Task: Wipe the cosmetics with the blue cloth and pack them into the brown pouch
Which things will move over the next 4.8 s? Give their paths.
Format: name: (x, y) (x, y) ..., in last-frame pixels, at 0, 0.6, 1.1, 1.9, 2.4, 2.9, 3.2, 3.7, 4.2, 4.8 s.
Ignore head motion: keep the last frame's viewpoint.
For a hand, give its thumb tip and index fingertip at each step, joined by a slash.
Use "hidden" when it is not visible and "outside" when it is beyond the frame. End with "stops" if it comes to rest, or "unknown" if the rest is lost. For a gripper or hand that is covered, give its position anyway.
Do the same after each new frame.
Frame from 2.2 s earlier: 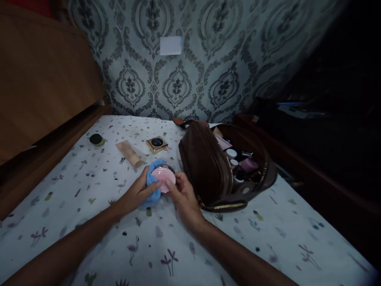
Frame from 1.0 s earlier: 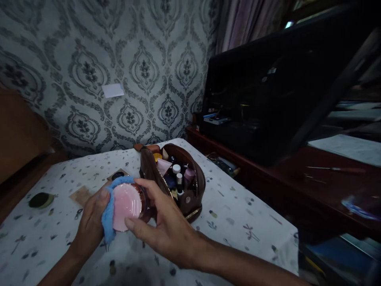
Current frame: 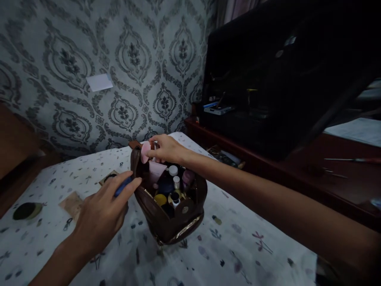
blue cloth: (123, 186) (121, 191) (120, 193) (123, 192) (114, 189) (108, 191) (111, 193) (101, 230) (106, 228) (82, 264)
square gold and black compact: (110, 179) (110, 179) (110, 179) (110, 179) (110, 179) (116, 179) (120, 188) (116, 230) (121, 229) (111, 242)
left hand: (118, 195)/(139, 179) (119, 198)/(138, 180) (120, 203)/(137, 180) (121, 202)/(139, 179) (109, 196)/(116, 184) (115, 187)/(109, 178) (118, 196)/(114, 185) (103, 241)/(115, 214) (115, 244)/(128, 229) (85, 223)/(101, 228)
right hand: (147, 154)/(147, 150) (144, 166)/(140, 162) (141, 166)/(139, 159) (142, 167)/(142, 161) unknown

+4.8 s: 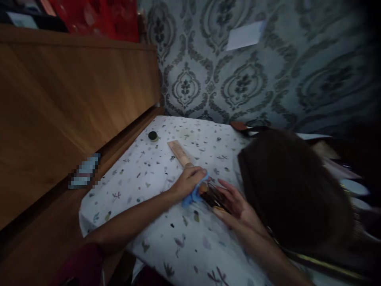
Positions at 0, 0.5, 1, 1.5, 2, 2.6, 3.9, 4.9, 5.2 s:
blue cloth: (194, 193) (197, 192) (203, 189) (200, 185) (204, 192) (212, 185) (287, 187) (305, 190) (303, 190)
square gold and black compact: (213, 197) (212, 192) (218, 194) (211, 197) (216, 198) (227, 193) (378, 141) (310, 162) (315, 163)
left hand: (208, 169)/(209, 180) (204, 168)/(205, 178) (218, 183)/(218, 174) (210, 171)/(212, 174) (216, 178)/(216, 176) (220, 184)/(218, 170) (284, 192)/(321, 195) (309, 201)/(337, 197) (310, 201)/(341, 197)
right hand: (214, 204)/(217, 180) (215, 199)/(213, 181) (214, 200)/(219, 181) (214, 222)/(211, 181) (224, 201)/(216, 184) (239, 196)/(231, 197) (379, 146)/outside (305, 181)/(294, 175) (318, 178)/(303, 171)

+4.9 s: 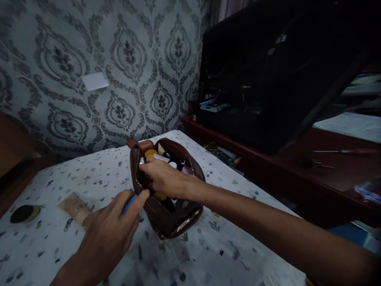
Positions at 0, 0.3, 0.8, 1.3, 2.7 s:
blue cloth: (130, 202) (130, 202) (132, 201) (129, 205) (61, 258)
small round dark green jar: (25, 214) (25, 214) (25, 214) (25, 214) (84, 223)
left hand: (133, 209)/(146, 193) (135, 208)/(147, 191) (138, 207)/(150, 189) (133, 209)/(150, 187) (75, 234)/(80, 217)
right hand: (148, 182)/(143, 181) (149, 178)/(144, 176) (150, 170)/(152, 171) (149, 160)/(156, 170) (99, 247)/(100, 232)

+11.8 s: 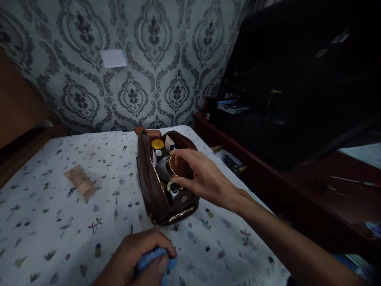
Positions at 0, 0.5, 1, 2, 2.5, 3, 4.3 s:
blue cloth: (152, 262) (135, 257) (122, 254) (63, 190) (33, 208) (43, 231) (165, 180)
small round dark green jar: (179, 165) (169, 167) (165, 165) stops
beige cosmetic tube: (80, 180) (80, 180) (80, 180) (80, 183) (76, 193) (81, 176) (173, 151)
right hand: (172, 177)/(169, 155) (170, 176)/(171, 168) (166, 175)/(167, 169) (78, 200)/(87, 189) (83, 198)/(87, 194) unknown

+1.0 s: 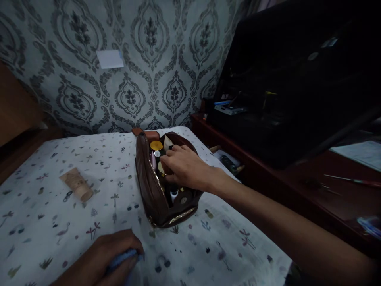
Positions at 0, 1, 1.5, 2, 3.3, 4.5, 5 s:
blue cloth: (123, 261) (61, 194) (32, 213) (46, 236) (166, 182) (127, 219) (119, 216)
beige cosmetic tube: (77, 184) (78, 187) (74, 197) (79, 180) (173, 153) (165, 154) (161, 154)
left hand: (135, 254)/(141, 261) (75, 172)/(78, 168) (60, 176)/(63, 186) (74, 179)/(84, 180) (160, 185)/(169, 171) (152, 176)/(144, 150) (153, 177)/(143, 149)
right hand: (166, 177)/(167, 171) (76, 204)/(84, 193) (81, 203)/(86, 198) unknown

